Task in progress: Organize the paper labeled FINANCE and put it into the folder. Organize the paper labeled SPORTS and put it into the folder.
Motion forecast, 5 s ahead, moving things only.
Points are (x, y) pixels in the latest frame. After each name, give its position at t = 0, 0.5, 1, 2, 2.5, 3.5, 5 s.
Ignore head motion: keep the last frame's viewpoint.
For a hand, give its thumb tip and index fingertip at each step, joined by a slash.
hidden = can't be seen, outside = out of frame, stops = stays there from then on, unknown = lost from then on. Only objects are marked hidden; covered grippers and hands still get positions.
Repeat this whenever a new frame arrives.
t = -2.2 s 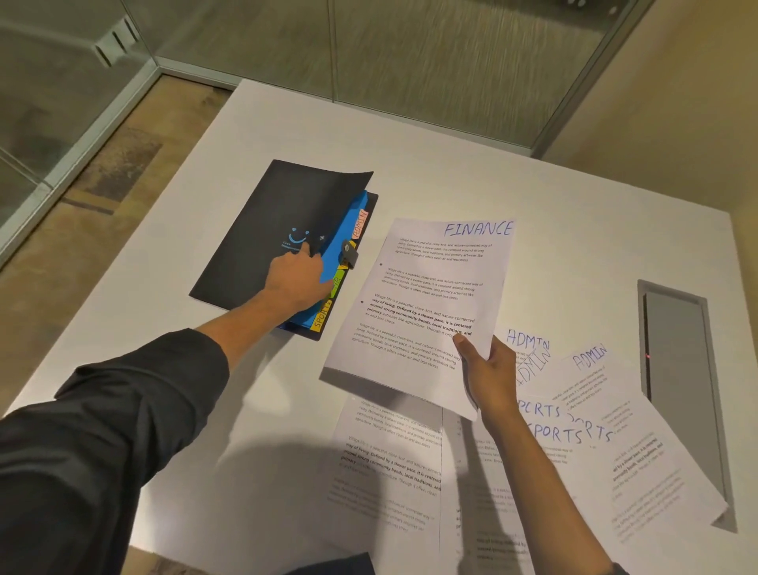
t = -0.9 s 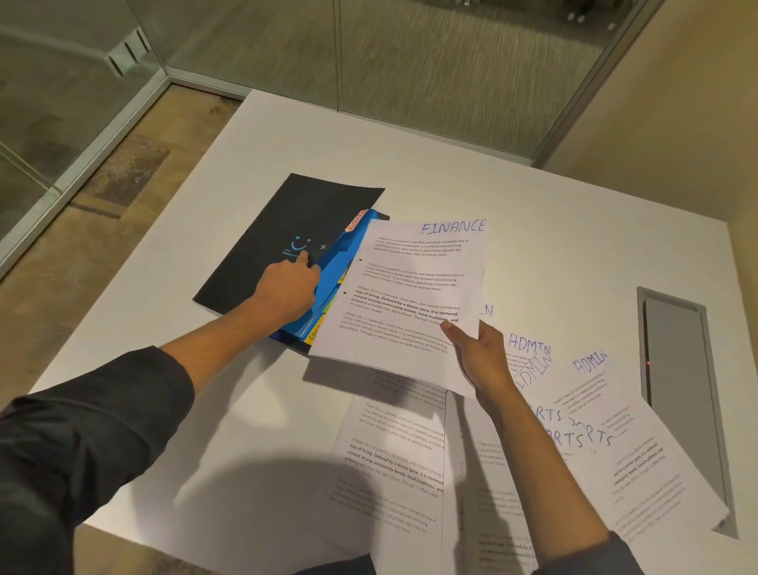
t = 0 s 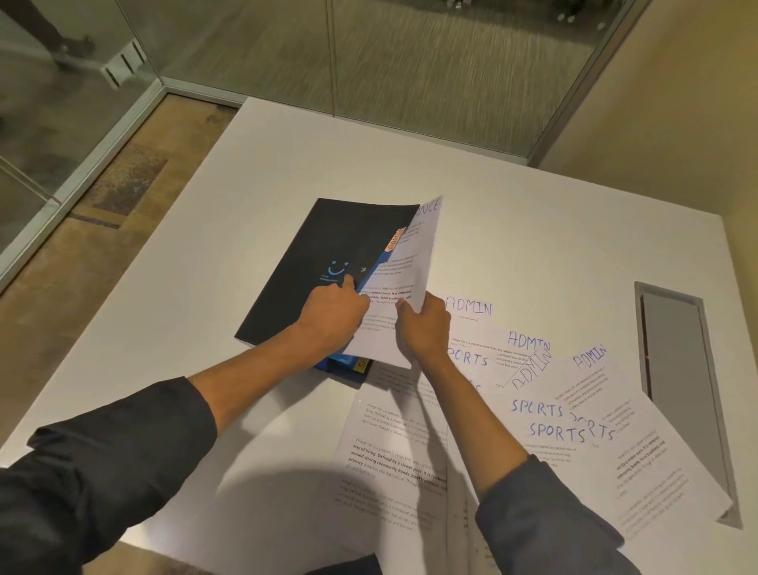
black expanding folder with smiley: (328, 279) (355, 281) (353, 286) (314, 259) (303, 257) stops
paper sheet labeled SPORTS: (476, 510) (476, 510) (476, 510) (476, 510) (476, 510) (556, 552) (484, 472)
paper sheet labeled SPORTS: (527, 417) (527, 417) (527, 417) (527, 417) (527, 417) (527, 417) (531, 489)
left hand: (357, 317)/(356, 302) (379, 313)/(382, 283) (382, 316)/(387, 282) (348, 296)/(357, 260) (385, 362)/(385, 345) (478, 512)/(450, 450) (418, 467)/(421, 444)
right hand: (402, 299)/(407, 291) (371, 312)/(379, 307) (401, 290)/(423, 285) (405, 337)/(405, 329) (461, 431)/(465, 409) (560, 521)/(615, 505) (532, 508)/(585, 498)

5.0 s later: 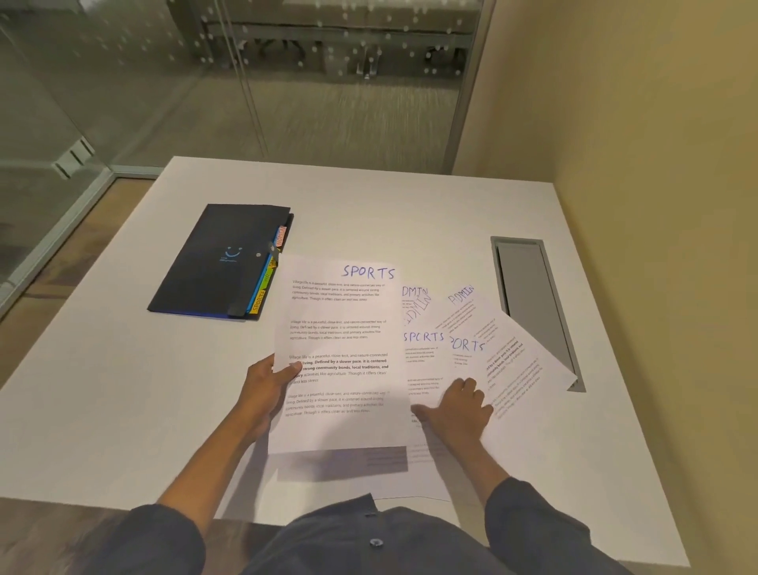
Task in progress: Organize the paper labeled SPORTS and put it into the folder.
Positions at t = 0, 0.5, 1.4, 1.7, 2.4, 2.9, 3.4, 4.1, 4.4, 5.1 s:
paper sheet labeled SPORTS: (341, 353) (332, 350) (315, 332) (313, 329) hidden hidden hidden hidden hidden hidden
paper sheet labeled SPORTS: (420, 397) (416, 382) (430, 333) (417, 329) (385, 317) (384, 305) (396, 325) (401, 330) (400, 327) (382, 305)
left hand: (298, 366)/(301, 352) (295, 361)/(298, 348) (294, 338)/(294, 327) (307, 336)/(309, 326) (331, 310)/(344, 309) (346, 312)/(349, 298) (360, 307)/(363, 298) (370, 332)/(371, 322) (365, 323)/(368, 316) (345, 332)/(346, 316)
right hand: (414, 402)/(457, 390) (427, 396)/(452, 377) (470, 318)/(479, 308) (461, 312)/(468, 302) (425, 313)/(429, 297) (415, 312)/(412, 307) (425, 305)/(429, 296) (426, 326)/(432, 313) (425, 329)/(430, 319) (430, 310)/(422, 311)

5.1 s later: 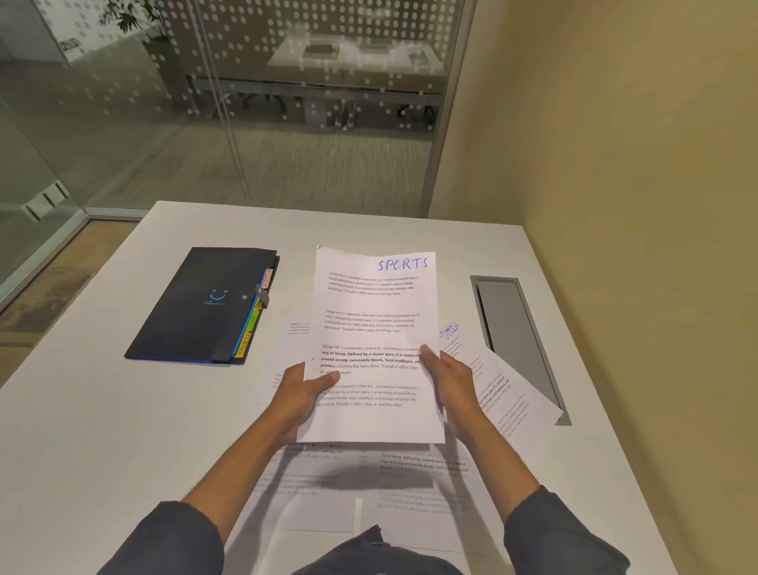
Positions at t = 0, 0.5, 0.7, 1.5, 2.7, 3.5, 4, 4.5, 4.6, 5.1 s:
paper sheet labeled SPORTS: (373, 345) (313, 355) (311, 365) (317, 369) hidden hidden hidden hidden hidden hidden
paper sheet labeled SPORTS: (420, 465) (426, 449) (424, 449) (446, 388) (383, 351) (381, 365) (389, 372) (393, 377) (392, 379) (374, 366)
left hand: (338, 374)/(339, 358) (284, 388)/(283, 372) (279, 398)/(280, 382) (284, 400)/(285, 386) (315, 331)/(339, 332) (356, 357)/(357, 344) (363, 349)/(363, 338) (367, 376)/(365, 360) (367, 381)/(365, 366) (340, 355)/(341, 348)
right hand: (422, 350)/(414, 351) (444, 439)/(479, 441) (438, 447)/(477, 441) (486, 378)/(489, 369) (426, 346)/(424, 334) (406, 350)/(413, 340) (418, 347)/(424, 339) (419, 373)/(426, 361) (416, 379)/(424, 365) (414, 365)/(414, 355)

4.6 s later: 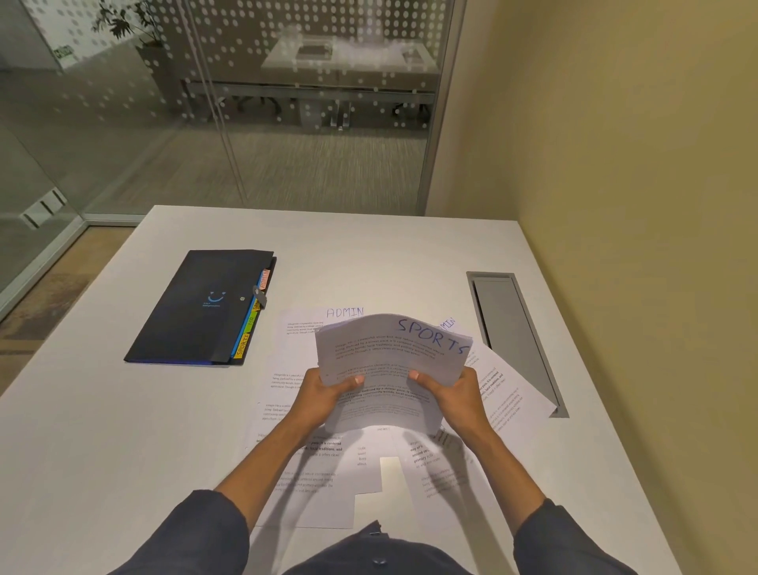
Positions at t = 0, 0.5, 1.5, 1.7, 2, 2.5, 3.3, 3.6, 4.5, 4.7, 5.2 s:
paper sheet labeled SPORTS: (386, 373) (370, 362) (233, 354) (226, 358) (228, 361) (231, 364) (255, 358) (292, 360) hidden hidden hidden
paper sheet labeled SPORTS: (311, 448) (311, 448) (268, 429) (256, 426) (253, 418) (260, 416) (309, 369) (330, 345) (359, 316) (364, 318) (364, 329)
left hand: (364, 377)/(361, 363) (336, 352)/(338, 345) (191, 392)/(195, 376) (181, 395)/(186, 379) (183, 396)/(190, 380) (189, 394)/(196, 379) (216, 389)/(221, 375) (277, 392)/(282, 376) (335, 335)/(346, 329) (342, 340)/(348, 333) (353, 344)/(352, 330)
right hand: (412, 374)/(419, 360) (410, 360)/(410, 350) (320, 430)/(355, 423) (312, 436)/(360, 417) (315, 434)/(363, 418) (330, 431)/(369, 418) (431, 378)/(434, 370) (432, 358)/(433, 352) (425, 342)/(420, 328) (419, 346)/(414, 335) (412, 338)/(415, 327)

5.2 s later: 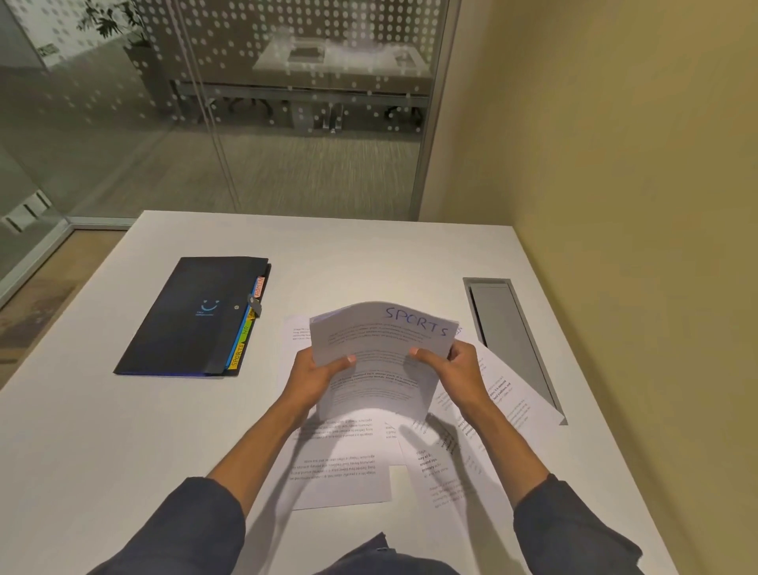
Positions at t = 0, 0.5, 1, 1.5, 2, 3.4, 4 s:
paper sheet labeled SPORTS: (379, 362) (379, 362) (376, 363) (379, 367) (362, 353) (274, 350) (226, 356)
paper sheet labeled SPORTS: (341, 441) (341, 441) (341, 441) (341, 441) (341, 441) (354, 420) (323, 415)
left hand: (353, 356)/(352, 342) (346, 314)/(356, 328) (333, 304)/(347, 333) (355, 362)/(351, 345) (333, 338)/(331, 328) (235, 395)/(239, 381) (183, 398)/(187, 381)
right hand: (413, 351)/(417, 339) (428, 310)/(421, 313) (411, 330)/(419, 311) (407, 357)/(410, 344) (407, 359)/(403, 352) (375, 413)/(386, 407) (340, 432)/(379, 417)

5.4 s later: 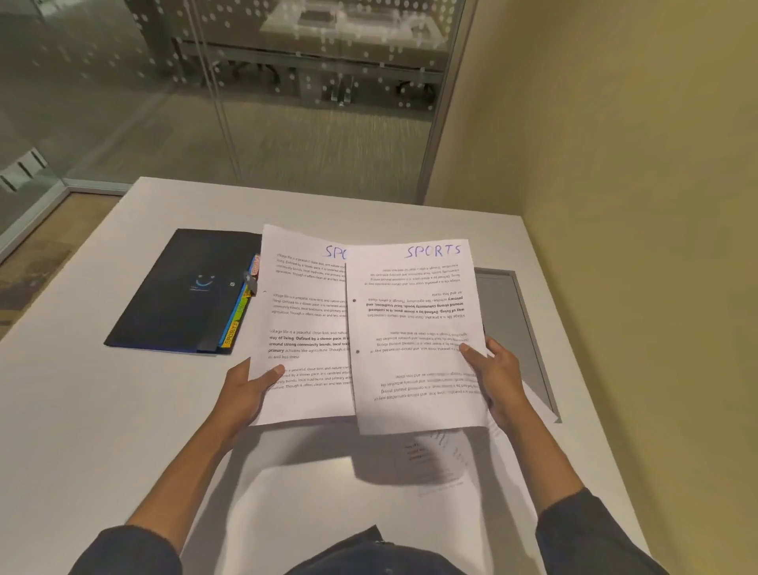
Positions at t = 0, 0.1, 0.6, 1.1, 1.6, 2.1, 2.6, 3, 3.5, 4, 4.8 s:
paper sheet labeled SPORTS: (415, 336) (423, 331) (410, 346) (412, 357) (413, 349) (409, 348) (425, 370) (419, 368) (428, 372) (429, 367) (389, 332)
left hand: (281, 367)/(282, 352) (290, 368)/(290, 353) (338, 364)/(342, 348) (349, 357)/(357, 339) (349, 313)/(355, 302) (353, 326)/(355, 312) (342, 280)/(359, 310) (366, 312)/(363, 307) (370, 312)/(366, 304) (366, 323)/(363, 311) (323, 296)/(316, 287)
right hand: (458, 349)/(464, 336) (463, 345)/(469, 332) (438, 347)/(438, 335) (435, 347)/(435, 334) (432, 341)/(426, 332) (419, 325)/(419, 317) (455, 286)/(430, 323) (418, 316)/(420, 309) (426, 320)/(429, 314) (428, 324)/(431, 317) (440, 340)/(449, 330)

